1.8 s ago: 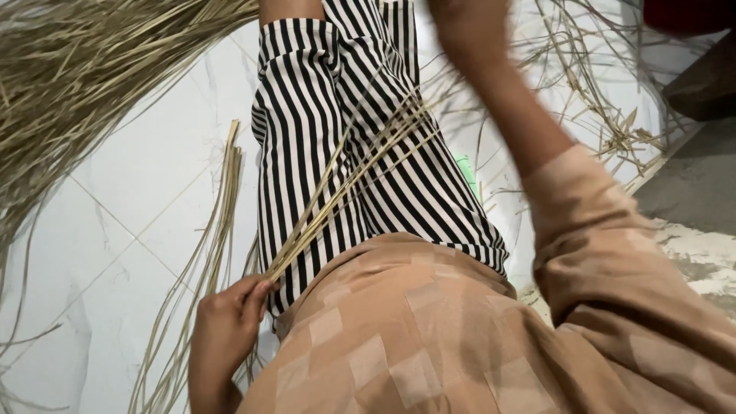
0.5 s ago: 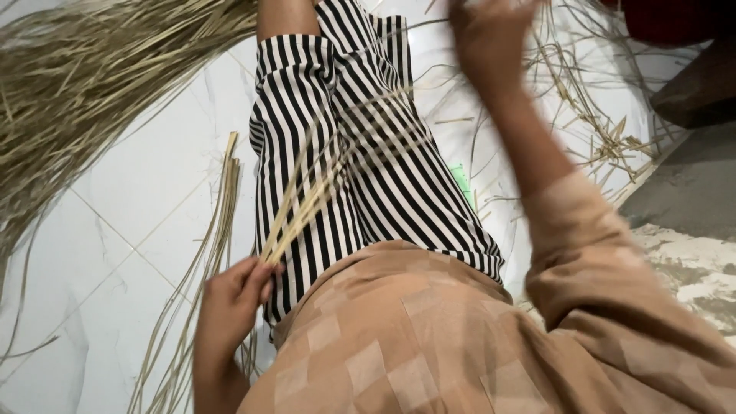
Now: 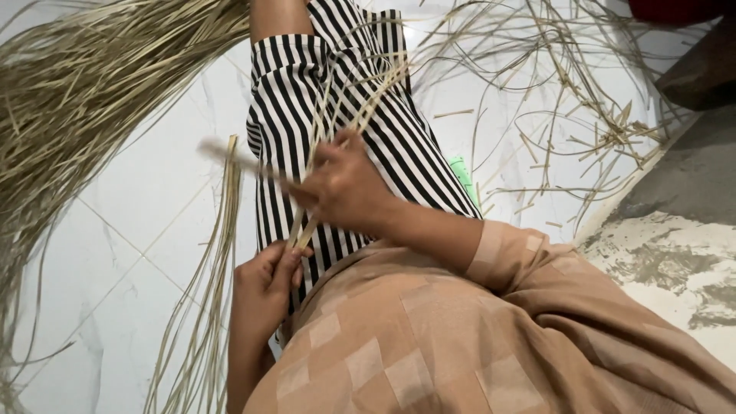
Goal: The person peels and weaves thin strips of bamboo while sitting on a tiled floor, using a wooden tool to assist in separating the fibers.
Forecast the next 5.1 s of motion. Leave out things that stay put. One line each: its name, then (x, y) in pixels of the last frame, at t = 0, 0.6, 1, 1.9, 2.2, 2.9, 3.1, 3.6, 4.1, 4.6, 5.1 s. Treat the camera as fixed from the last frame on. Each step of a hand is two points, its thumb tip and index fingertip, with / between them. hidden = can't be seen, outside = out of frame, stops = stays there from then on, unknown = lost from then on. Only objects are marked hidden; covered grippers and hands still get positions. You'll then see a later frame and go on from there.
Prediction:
flat wooden stick tool: (262, 173) (462, 16) hidden hidden hidden (242, 133) (361, 35) (388, 21) (417, 7) (311, 108) (204, 210)
bunch of thin bamboo strips: (339, 138) (380, 158) (374, 195) (364, 174) (331, 178) (338, 148) (351, 145) (341, 137) (329, 145) (309, 105) (317, 109)
left hand: (297, 251)/(303, 272) (275, 295)/(291, 299) (231, 335)/(245, 346) (146, 348)/(156, 369) (119, 366)/(131, 352) (257, 263)/(266, 263) (235, 279)/(245, 278) (247, 253)/(264, 240) (186, 284)/(192, 286) (224, 245)/(240, 241) (250, 242)/(255, 245)
right hand: (287, 189)/(291, 189) (451, 8)/(456, 35) (295, 177)/(292, 186) outside/(529, 24) outside/(543, 15) (273, 156)/(287, 168) (362, 59)/(373, 83) (282, 189)/(288, 196) (398, 29)/(404, 61) (383, 50)/(391, 63) (228, 218)/(263, 210)

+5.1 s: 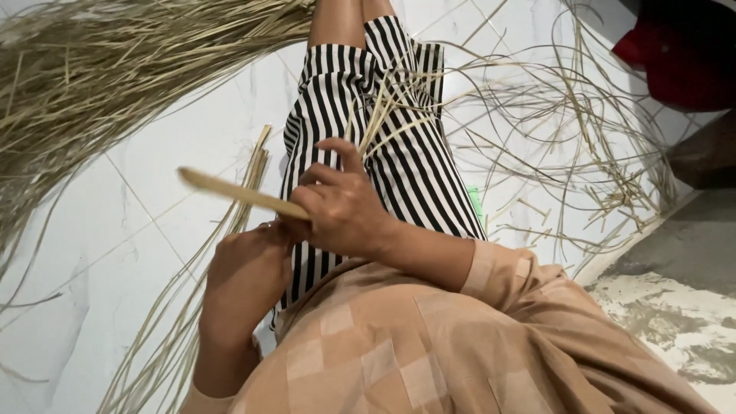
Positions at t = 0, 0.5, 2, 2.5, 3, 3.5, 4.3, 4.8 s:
flat wooden stick tool: (253, 198) (499, 52) (246, 147) (338, 71) (343, 90) (258, 200) (248, 185) (233, 212)
bunch of thin bamboo strips: (374, 127) (382, 163) (375, 125) (356, 155) (361, 167) (387, 138) (396, 148) (377, 170)
left hand: (282, 237)/(284, 241) (226, 272)/(225, 281) (295, 233)/(297, 237) (306, 226)/(315, 231) (292, 245)/(302, 252) (286, 251)/(289, 260) (263, 256)/(269, 260) (250, 260)/(254, 273)
right hand: (275, 210)/(304, 208) (484, 63)/(473, 93) (275, 179)/(293, 189) (331, 107)/(342, 128) (350, 108)/(359, 131) (283, 217)/(297, 218) (278, 213)/(294, 225) (373, 126)/(379, 145)

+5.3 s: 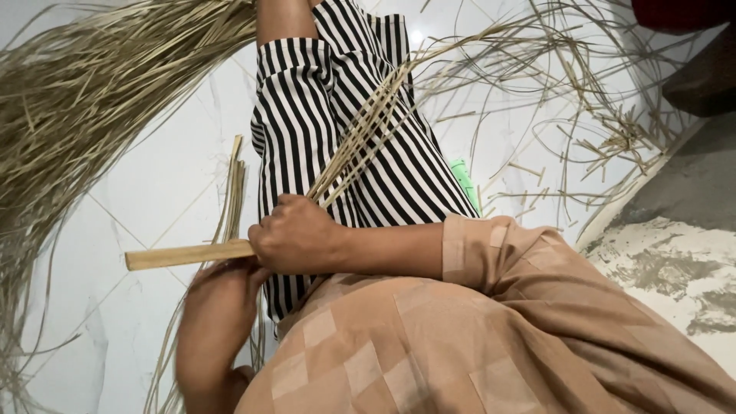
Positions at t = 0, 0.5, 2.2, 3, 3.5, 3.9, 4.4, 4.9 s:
flat wooden stick tool: (201, 253) (264, 149) hidden (323, 152) (225, 196) (102, 251) (171, 181) (449, 3)
bunch of thin bamboo strips: (362, 132) (367, 137) (320, 142) (307, 127) (319, 117) (328, 132) (325, 129) (349, 161)
left hand: (259, 274)/(258, 274) (230, 285)/(236, 291) (98, 310)/(113, 326) (114, 297)/(128, 314) (135, 305)/(151, 312) (164, 313)/(163, 317) (188, 302)/(187, 310) (164, 316)/(162, 328)
right hand: (247, 251)/(277, 246) (300, 160)/(307, 183) unknown

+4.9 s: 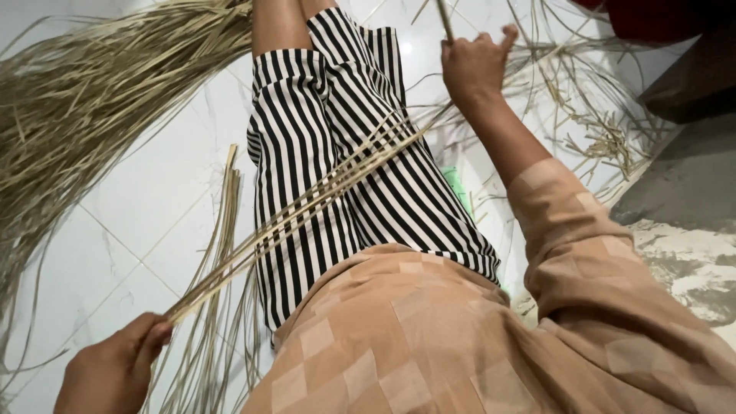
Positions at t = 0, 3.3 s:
flat wooden stick tool: (445, 23) (371, 24)
right hand: (435, 41)/(443, 59) (366, 45)/(364, 60)

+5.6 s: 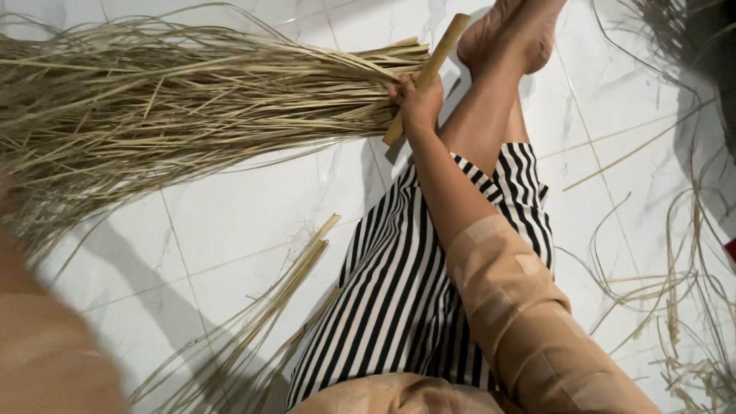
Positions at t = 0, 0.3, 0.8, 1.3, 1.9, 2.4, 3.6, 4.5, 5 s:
flat wooden stick tool: (427, 78) (437, 84) (474, 145) (472, 161) (392, 215) (385, 225) (701, 152) (496, 234) (369, 284)
small bunch of thin bamboo strips: (276, 362) (276, 362) (276, 362) (193, 401) outside outside (324, 317) outside (485, 281)
right hand: (404, 78)/(416, 80) (422, 78)/(425, 70) (466, 129)/(469, 126) (458, 150)/(464, 147) (359, 221)/(376, 207) (351, 238)/(365, 221) outside (478, 261)/(478, 249) (406, 300)/(398, 281)

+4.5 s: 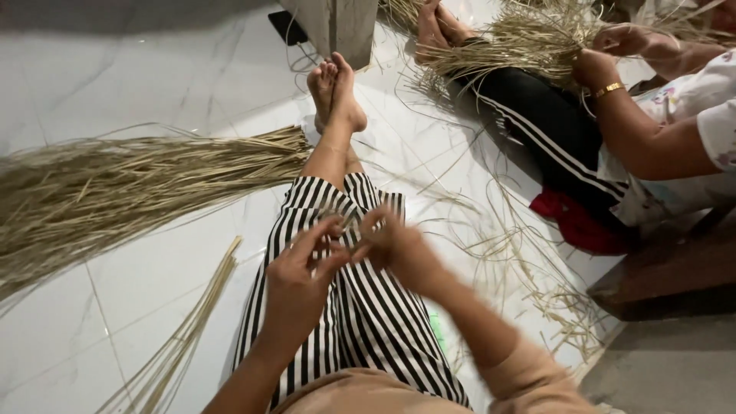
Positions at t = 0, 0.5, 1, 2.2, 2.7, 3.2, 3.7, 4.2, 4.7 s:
flat wooden stick tool: (395, 239) (306, 298) (330, 273) hidden (333, 309) (462, 199) (396, 226) (323, 290) (457, 212)
small bunch of thin bamboo strips: (362, 219) (370, 236) (364, 233) (358, 189) (396, 231) (404, 254) (397, 263) (393, 242) (409, 266)
left hand: (349, 255)/(342, 231) (289, 308)/(309, 296) (312, 281)/(310, 249) (309, 290)/(314, 297) (327, 329)/(334, 322) (328, 333)/(336, 333) (327, 335)/(331, 345) (320, 335)/(324, 341) (312, 351)/(320, 358)
right hand: (372, 239)/(368, 228) (340, 304)/(330, 288) (342, 296)/(335, 296) (427, 281)/(405, 279) (332, 302)/(339, 304) (446, 210)/(445, 224) (385, 238)/(397, 257) (329, 305)/(333, 317) (442, 211)/(440, 227)

